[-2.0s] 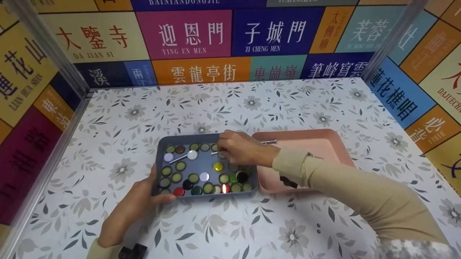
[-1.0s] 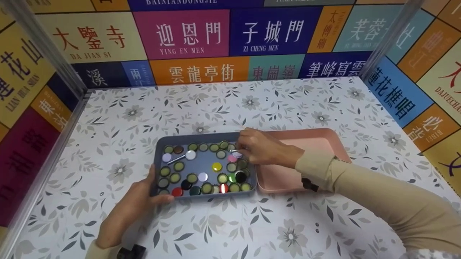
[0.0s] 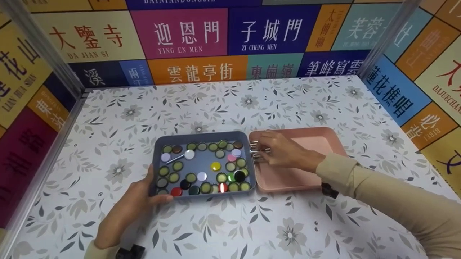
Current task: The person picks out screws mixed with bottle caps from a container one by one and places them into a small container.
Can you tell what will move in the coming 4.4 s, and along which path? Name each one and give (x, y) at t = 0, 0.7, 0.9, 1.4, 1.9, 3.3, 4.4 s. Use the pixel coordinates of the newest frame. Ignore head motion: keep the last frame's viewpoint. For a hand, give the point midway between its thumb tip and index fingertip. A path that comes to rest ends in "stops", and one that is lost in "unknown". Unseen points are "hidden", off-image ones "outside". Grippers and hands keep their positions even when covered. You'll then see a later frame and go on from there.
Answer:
long silver screw: (259, 152) (263, 161) (263, 162) (262, 163) (262, 164) hidden hidden
right hand: (262, 149) (270, 158) (270, 161) (266, 163) (266, 162) (239, 155) (205, 159)

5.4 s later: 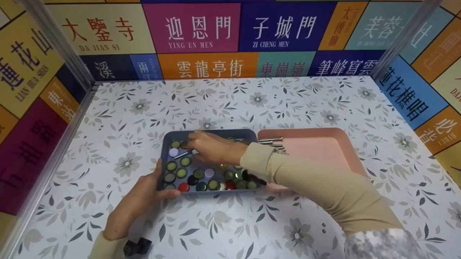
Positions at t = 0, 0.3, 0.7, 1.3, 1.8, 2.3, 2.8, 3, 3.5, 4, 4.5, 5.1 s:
long silver screw: (183, 155) (183, 155) (183, 155) (183, 155) (183, 155) (183, 154) (180, 150) (180, 146) (192, 139) (209, 144) (223, 145) (243, 148)
right hand: (196, 152) (192, 150) (190, 148) (190, 147) (191, 149) (192, 147) (189, 142) (192, 140) (204, 133) (221, 138) (232, 141) (251, 145)

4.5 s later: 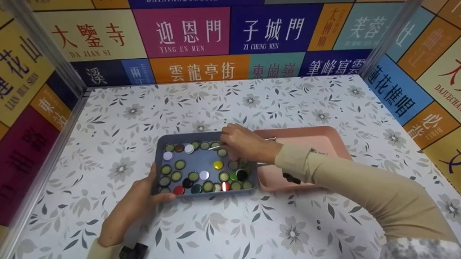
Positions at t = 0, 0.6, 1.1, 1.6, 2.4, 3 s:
long silver screw: (217, 147) (237, 149) (247, 153) (259, 154) (267, 162) (266, 168)
right hand: (226, 143) (244, 146) (254, 151) (266, 152) (275, 159) (270, 164)

